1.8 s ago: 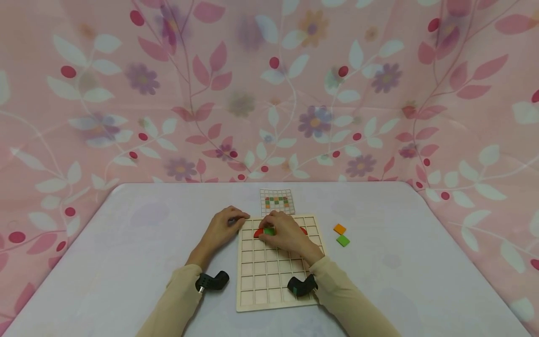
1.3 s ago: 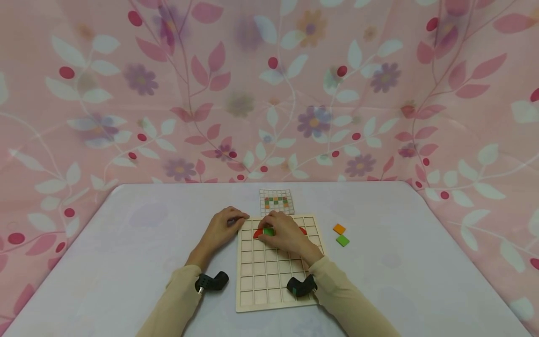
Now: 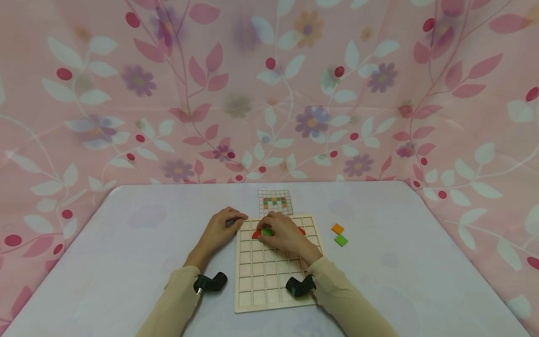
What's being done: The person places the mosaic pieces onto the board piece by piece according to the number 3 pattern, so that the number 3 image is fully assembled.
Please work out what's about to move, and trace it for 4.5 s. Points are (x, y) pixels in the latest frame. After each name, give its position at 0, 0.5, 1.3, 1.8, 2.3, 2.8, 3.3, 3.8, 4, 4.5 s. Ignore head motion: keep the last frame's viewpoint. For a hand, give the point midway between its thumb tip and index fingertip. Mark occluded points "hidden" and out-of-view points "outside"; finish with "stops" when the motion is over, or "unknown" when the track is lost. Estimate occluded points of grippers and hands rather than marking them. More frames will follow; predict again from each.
right hand: (255, 235) (258, 235) (288, 226) (303, 228) (317, 229) (330, 232) (340, 240) (342, 242) (342, 243) (337, 241)

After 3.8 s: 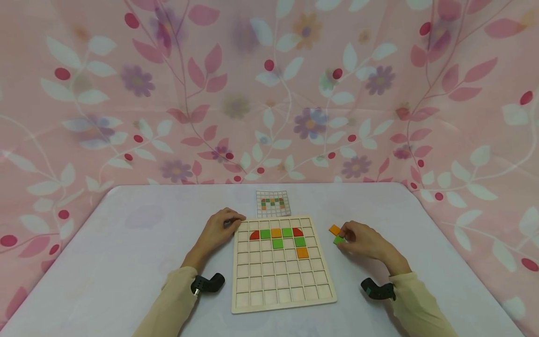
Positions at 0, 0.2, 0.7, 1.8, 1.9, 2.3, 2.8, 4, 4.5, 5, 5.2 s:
green square mosaic tile: (339, 241) (340, 241) (335, 239) (304, 238) (300, 236) (288, 236) (277, 239) (256, 243) stops
right hand: (339, 243) (339, 244) (334, 242) (302, 240) (298, 239) (287, 240) (274, 242) (253, 246) stops

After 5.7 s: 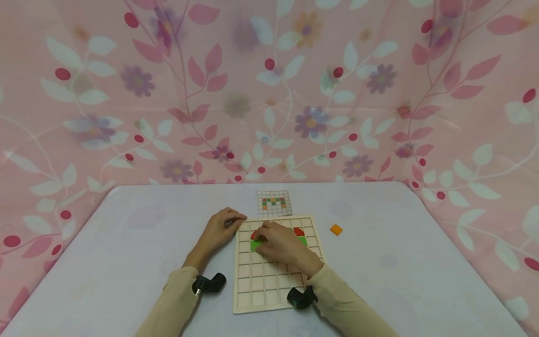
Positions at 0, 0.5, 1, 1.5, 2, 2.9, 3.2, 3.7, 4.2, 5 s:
orange square mosaic tile: (336, 230) (336, 230) (336, 230) (336, 230) (336, 230) (336, 230) (336, 230) (334, 229) (332, 226) (305, 221)
right hand: (252, 247) (258, 241) (282, 223) (312, 212) (325, 212) (334, 226) (334, 230) (334, 232) (331, 228) (301, 225)

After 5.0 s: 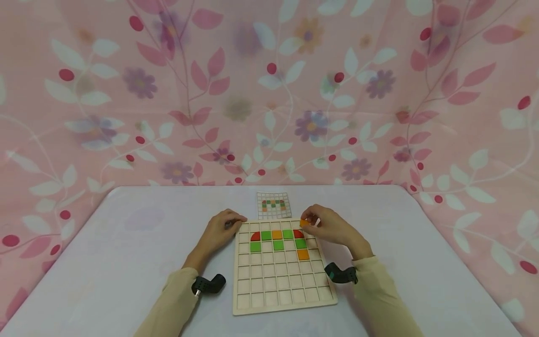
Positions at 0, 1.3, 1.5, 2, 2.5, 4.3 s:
orange square mosaic tile: (305, 223) (283, 237) (278, 240) (267, 250) (257, 259) (256, 258)
right hand: (301, 227) (279, 241) (274, 243) (261, 254) (252, 263) (251, 261)

